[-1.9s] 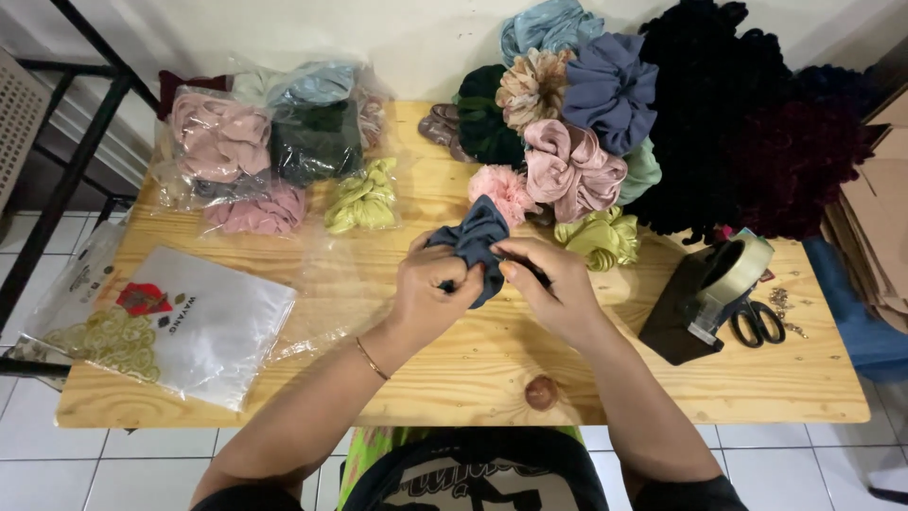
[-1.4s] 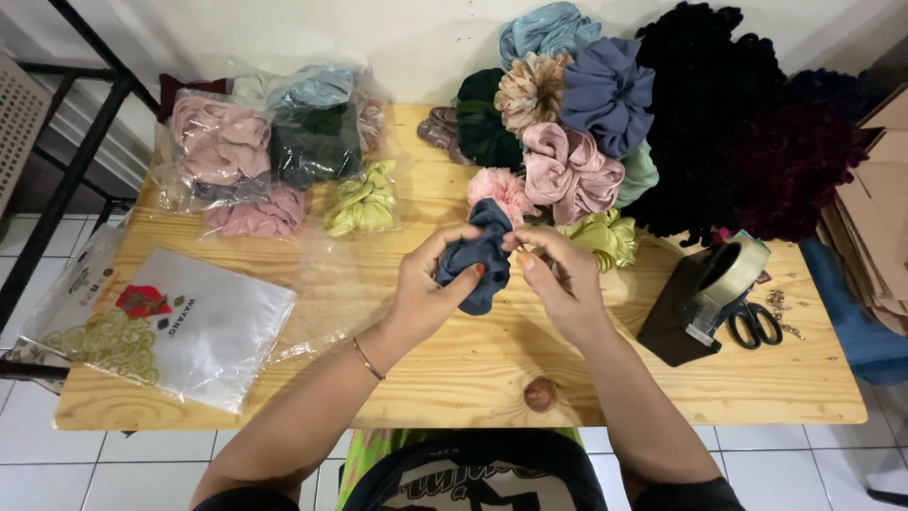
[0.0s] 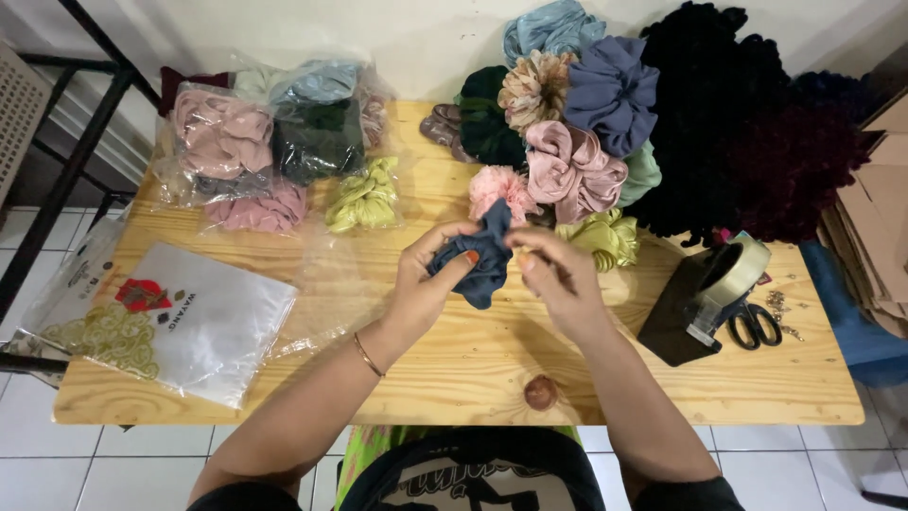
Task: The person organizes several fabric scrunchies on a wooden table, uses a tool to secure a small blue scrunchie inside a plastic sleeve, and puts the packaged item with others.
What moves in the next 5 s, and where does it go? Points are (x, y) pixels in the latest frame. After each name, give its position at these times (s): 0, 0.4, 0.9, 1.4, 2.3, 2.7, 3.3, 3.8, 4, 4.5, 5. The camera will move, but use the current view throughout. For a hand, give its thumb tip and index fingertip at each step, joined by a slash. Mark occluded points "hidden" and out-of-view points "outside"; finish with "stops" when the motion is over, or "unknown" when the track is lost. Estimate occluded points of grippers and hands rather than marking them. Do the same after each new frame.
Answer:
black thread snips: (542, 260) (531, 286) (541, 266) (561, 259) (550, 260) (549, 260) (543, 265) (515, 288) (542, 271) (551, 259) (545, 264)
left hand: (473, 251)/(471, 225) (466, 241)/(468, 224) (474, 247)/(465, 221) (483, 266)/(470, 226) (477, 258)/(471, 225) (479, 257)/(467, 219) (480, 258)/(465, 221) (474, 252)/(455, 221) (481, 258)/(459, 221) (474, 263)/(457, 213) (479, 268)/(475, 227)
right hand: (527, 257)/(511, 243) (503, 283)/(491, 267) (517, 255)/(506, 233) (543, 239)/(527, 230) (530, 250)/(518, 231) (527, 254)/(514, 235) (517, 257)/(512, 239) (493, 287)/(477, 269) (517, 267)/(505, 250) (526, 245)/(518, 228) (520, 249)/(511, 239)

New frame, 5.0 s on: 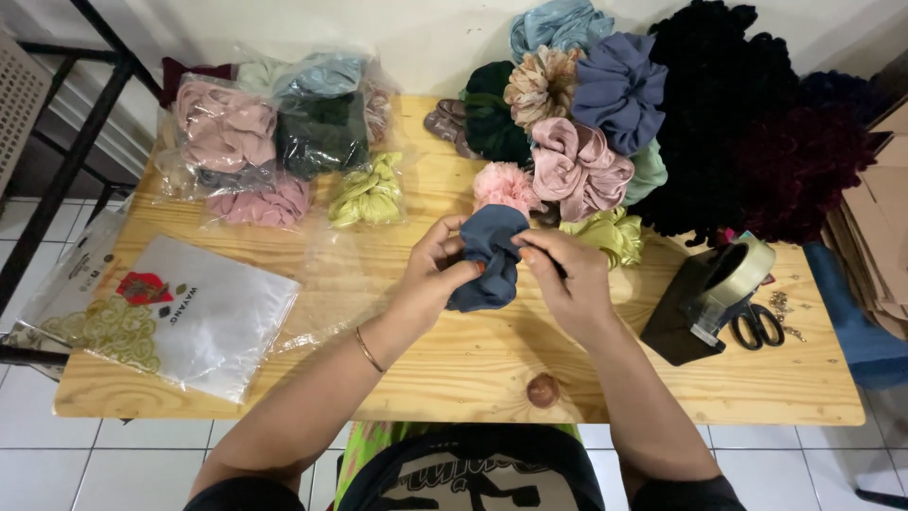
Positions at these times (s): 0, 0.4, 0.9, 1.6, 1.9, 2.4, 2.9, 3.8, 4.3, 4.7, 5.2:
slate blue fabric scrunchie: (488, 257) (492, 264) (485, 278) (486, 265) (484, 260) (484, 255) (473, 249) (479, 278) (475, 275) (470, 266) (475, 267)
black thread snips: (550, 263) (569, 253) (541, 273) (535, 266) (574, 245) (540, 264) (540, 260) (525, 266) (527, 275) (534, 266) (525, 272)
left hand: (483, 266)/(479, 225) (479, 270)/(478, 243) (473, 266)/(485, 224) (499, 280)/(481, 204) (497, 282)/(494, 214) (455, 221)/(489, 230) (479, 241)/(481, 197) (478, 278)/(495, 234) (470, 271)/(490, 253) (482, 253)/(488, 240) (486, 262)/(498, 233)
right hand: (525, 247)/(516, 237) (547, 239)/(532, 224) (515, 258)/(502, 244) (515, 258)/(506, 244) (556, 231)/(538, 219) (515, 261)/(499, 247) (522, 258)/(502, 244) (505, 261)/(487, 241) (522, 253)/(500, 239) (511, 258)/(497, 251) (503, 263)/(494, 253)

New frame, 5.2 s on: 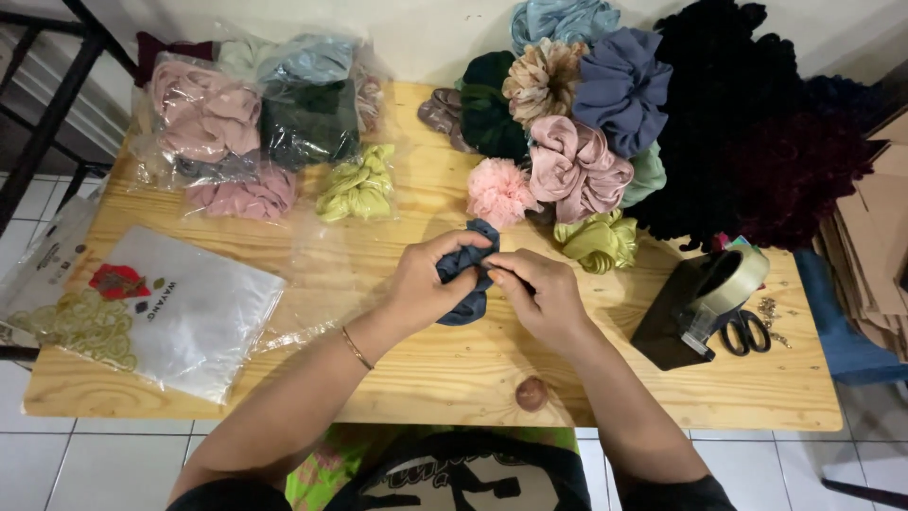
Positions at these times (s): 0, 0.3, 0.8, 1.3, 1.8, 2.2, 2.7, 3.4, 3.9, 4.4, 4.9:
slate blue fabric scrunchie: (465, 274) (464, 272) (467, 276) (468, 255) (472, 249) (469, 268) (444, 239) (492, 264) (497, 278) (512, 270) (513, 272)
black thread snips: (516, 281) (510, 285) (528, 279) (517, 279) (515, 275) (541, 256) hidden hidden hidden hidden hidden
left hand: (477, 269)/(490, 240) (472, 266)/(469, 222) (463, 245)/(468, 257) (478, 271)/(475, 271) (481, 288)/(477, 286) (458, 256)/(461, 257) (450, 225)/(441, 200) (466, 242)/(466, 197) (463, 249)/(465, 195) (412, 333)/(402, 284) (366, 284)/(368, 289)
right hand: (495, 272)/(485, 261) (490, 276)/(480, 268) (507, 272)/(493, 259) (500, 273)/(492, 252) (499, 271)/(494, 249) (524, 247)/(516, 226) (498, 270)/(500, 254) (505, 254)/(515, 223) (485, 275)/(503, 237) (506, 260)/(522, 238) (507, 265)/(521, 238)

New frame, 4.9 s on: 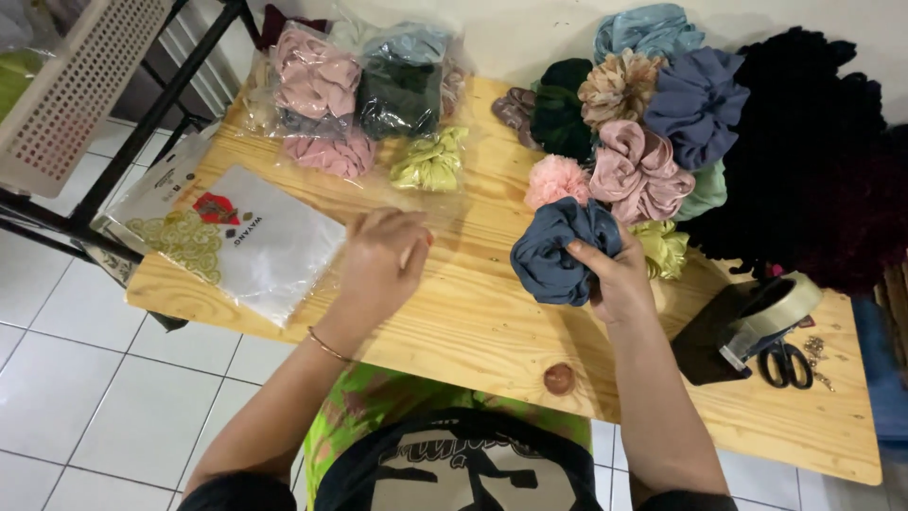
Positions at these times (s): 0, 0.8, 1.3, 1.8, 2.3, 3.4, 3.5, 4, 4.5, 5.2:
slate blue fabric scrunchie: (565, 251) (550, 314) (561, 286) (568, 282) (520, 307) (523, 299) (530, 301) (565, 271) (562, 274) (521, 249)
clear plastic sleeve: (404, 227) (455, 232) (453, 223) (432, 207) (492, 239) (512, 232) (505, 219) (499, 185) (499, 204) (513, 223)
left hand: (426, 243)/(427, 248) (401, 189)/(414, 206) (388, 237)/(398, 222) (402, 224)/(395, 227) (505, 283)/(494, 281) (459, 260)/(496, 205) (455, 265)/(498, 208) (510, 286)/(539, 210) (519, 279)/(559, 222) (563, 306)/(596, 276)
right hand: (560, 243)/(577, 221) (536, 320)/(523, 271) (548, 282)/(554, 246) (551, 281)/(564, 235) (526, 306)/(508, 284) (526, 304)/(514, 281) (532, 307)/(523, 276) (543, 284)/(592, 256) (550, 275)/(551, 262) (550, 308)/(550, 266)

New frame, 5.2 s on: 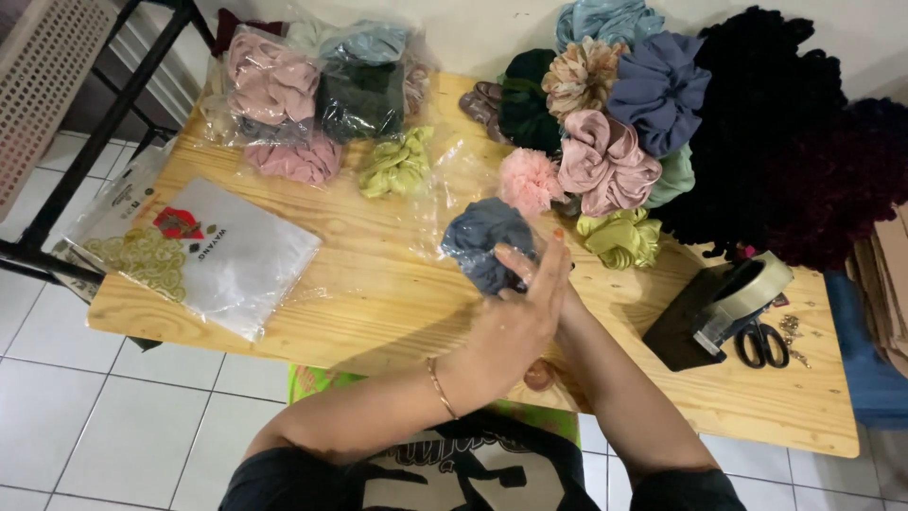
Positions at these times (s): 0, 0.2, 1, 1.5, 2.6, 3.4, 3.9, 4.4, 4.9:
slate blue fabric scrunchie: (488, 246) (498, 261) (510, 274) (522, 268) (504, 232) (497, 229) (468, 204) (482, 198) (475, 209)
clear plastic sleeve: (480, 220) (496, 241) (513, 267) (527, 256) (504, 214) (499, 209) (463, 177) (484, 202) (482, 216)
left hand: (530, 302)/(560, 270) (552, 320)/(571, 312) (491, 293)/(491, 241) (491, 279)/(501, 237) (490, 206)/(492, 207) (490, 208)/(486, 196) (449, 174)/(455, 175) (496, 223)/(477, 196) (459, 192)/(466, 195)
right hand: (520, 304)/(518, 262) (536, 234)/(581, 204) (495, 272)/(515, 219) (519, 267)/(538, 209) (492, 251)/(551, 182) (505, 250)/(538, 191) (495, 254)/(515, 203) (476, 251)/(473, 216) (473, 261)/(462, 236)

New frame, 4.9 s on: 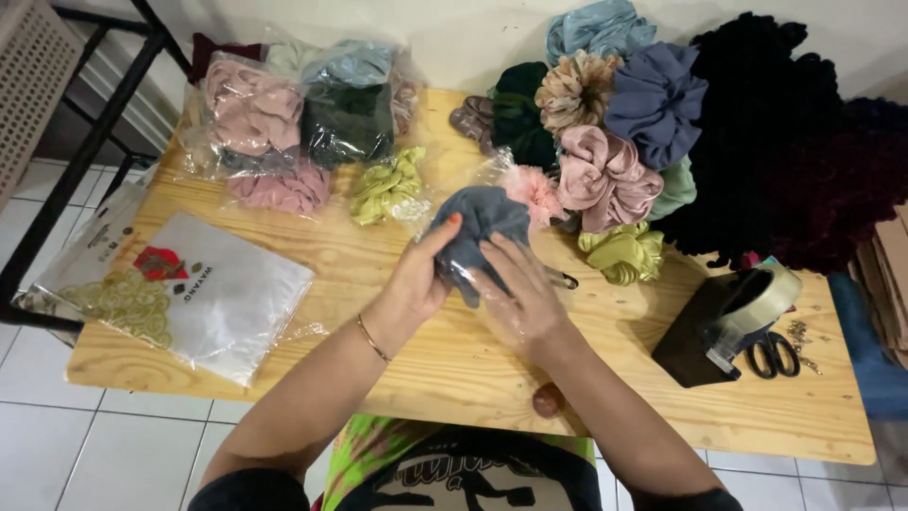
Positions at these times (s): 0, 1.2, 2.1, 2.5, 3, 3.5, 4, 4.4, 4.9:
slate blue fabric scrunchie: (478, 237) (474, 233) (461, 214) (530, 271) (491, 297) (490, 301) (488, 301) (488, 297) (496, 288)
clear plastic sleeve: (485, 244) (481, 247) (468, 236) (541, 261) (495, 281) (491, 283) (488, 297) (488, 295) (496, 285)
left hand: (460, 219)/(467, 220) (483, 234)/(482, 227) (461, 221)/(462, 215) (452, 223)/(404, 171) (482, 224)/(491, 235) (493, 268)/(500, 246) (490, 263)/(501, 255) (476, 272)/(489, 273) (452, 241)/(473, 202)
right hand: (478, 293)/(467, 268) (472, 289)/(465, 243) (582, 248)/(590, 194) (582, 246)/(574, 239) (537, 270)/(537, 234) (521, 263)/(524, 241) (523, 265)/(516, 252) (535, 267)/(521, 259) (551, 270)/(534, 273)

